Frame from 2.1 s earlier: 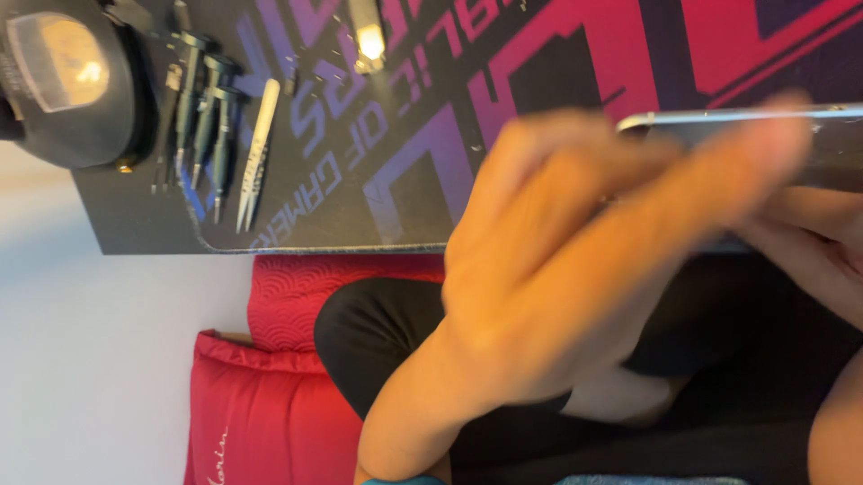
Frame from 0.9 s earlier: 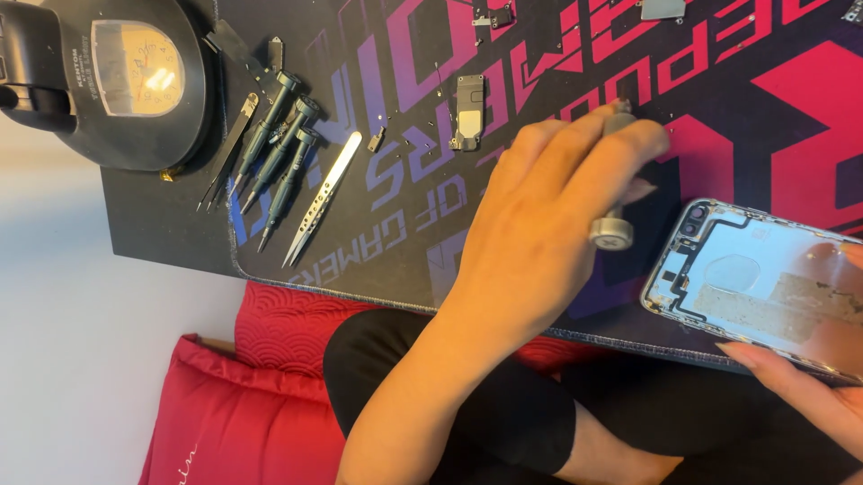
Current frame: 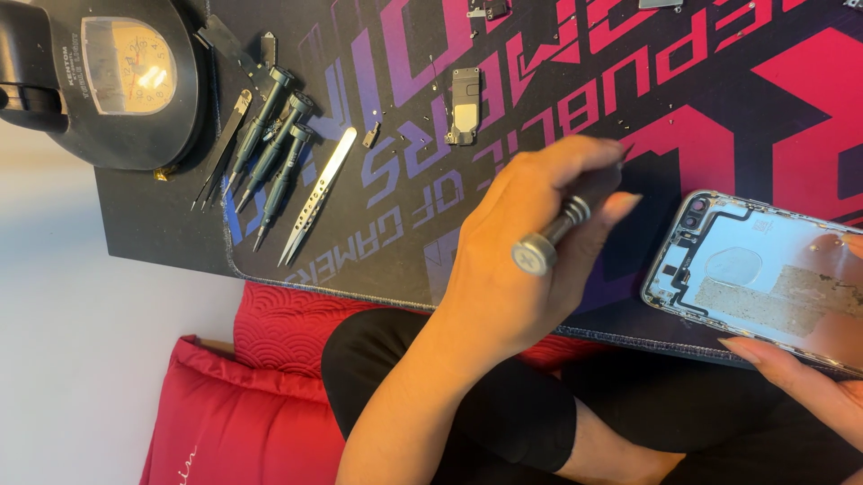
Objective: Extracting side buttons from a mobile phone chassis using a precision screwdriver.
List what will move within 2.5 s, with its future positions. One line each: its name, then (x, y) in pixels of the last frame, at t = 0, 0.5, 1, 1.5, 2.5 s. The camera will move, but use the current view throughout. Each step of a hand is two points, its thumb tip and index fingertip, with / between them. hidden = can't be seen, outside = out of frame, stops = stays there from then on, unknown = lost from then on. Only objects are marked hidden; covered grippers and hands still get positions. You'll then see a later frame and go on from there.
silver phone chassis: (771, 280) (767, 283) (765, 285) (784, 288) (806, 289)
silver precision screwdriver: (566, 222) (580, 207) (584, 207) (604, 285) (760, 416)
left hand: (622, 206)/(614, 158) (615, 197)/(620, 156) (611, 201)/(622, 157) (675, 288)/(672, 245) (789, 403)/(824, 397)
right hand: (833, 357)/(748, 340) (838, 351)/(747, 339) (735, 341)/(821, 234) (735, 372)/(847, 251) (813, 324)/(809, 318)

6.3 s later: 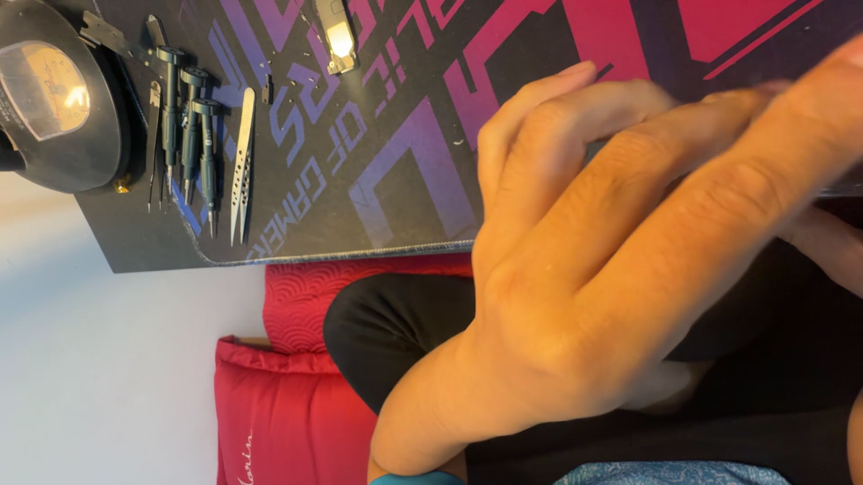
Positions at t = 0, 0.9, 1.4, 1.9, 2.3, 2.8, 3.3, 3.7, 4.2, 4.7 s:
silver phone chassis: hidden hidden (819, 125) (712, 309) (671, 383) (665, 401) (729, 393) (779, 391) (742, 222) (746, 244)
silver precision screwdriver: hidden hidden (191, 285) (460, 350) (505, 359) (495, 358) (337, 356) (387, 210) (368, 181) (436, 80)
left hand: (709, 302)/(719, 243) (686, 177)/(697, 105) (193, 262)/(118, 186) (574, 377)/(606, 275) (637, 375)/(579, 274) (615, 379)/(583, 368) (409, 367)/(374, 243) (395, 193)/(424, 157) (418, 137)/(378, 90) (469, 43)/(468, 3)

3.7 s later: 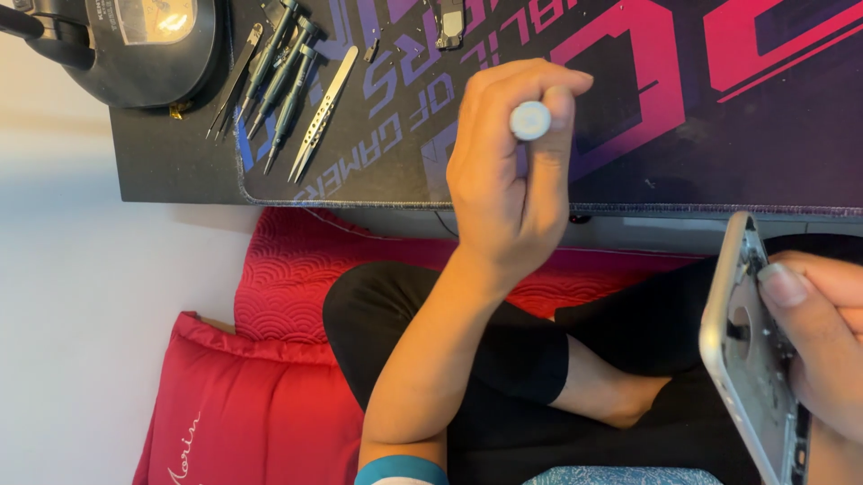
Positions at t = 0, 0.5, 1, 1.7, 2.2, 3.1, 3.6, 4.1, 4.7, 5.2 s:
silver phone chassis: (755, 357) (720, 240) (720, 261) (713, 260) (724, 333) (714, 381) (716, 383) (719, 385) (757, 261) (748, 264)
silver precision screwdriver: (531, 124) (489, 119) (548, 61) (547, 57) (584, 223) (620, 217) (621, 220) (618, 213) (697, 179) (697, 182)
left hand: (552, 105)/(574, 87) (541, 91)/(515, 52) (587, 37)/(584, 14) (583, 38)/(582, 10) (635, 210)/(608, 188) (670, 213)/(638, 191) (671, 213)/(640, 197) (665, 207)/(636, 190) (706, 200)/(696, 173) (713, 199)/(694, 167)
right hand: (769, 269)/(736, 326) (768, 175)/(739, 193) (759, 189)/(746, 232) (755, 193)/(734, 218) (725, 263)/(705, 303) (733, 331)/(724, 331) unknown

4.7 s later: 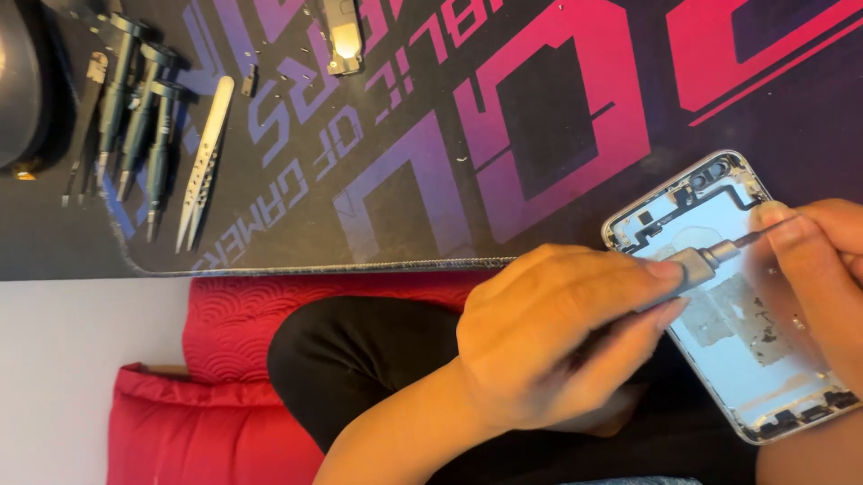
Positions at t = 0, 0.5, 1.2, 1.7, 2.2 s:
silver precision screwdriver: (661, 280) (661, 264) (659, 256) (660, 254) (668, 253)
left hand: (673, 307)/(659, 275) (682, 291)/(657, 243) (678, 283)/(652, 239) (679, 280)/(652, 238) (691, 289)/(661, 234)
right hand: (777, 218)/(747, 251) (782, 232)/(751, 277) (783, 229)/(764, 282) (781, 221)/(766, 292) (794, 220)/(776, 271)

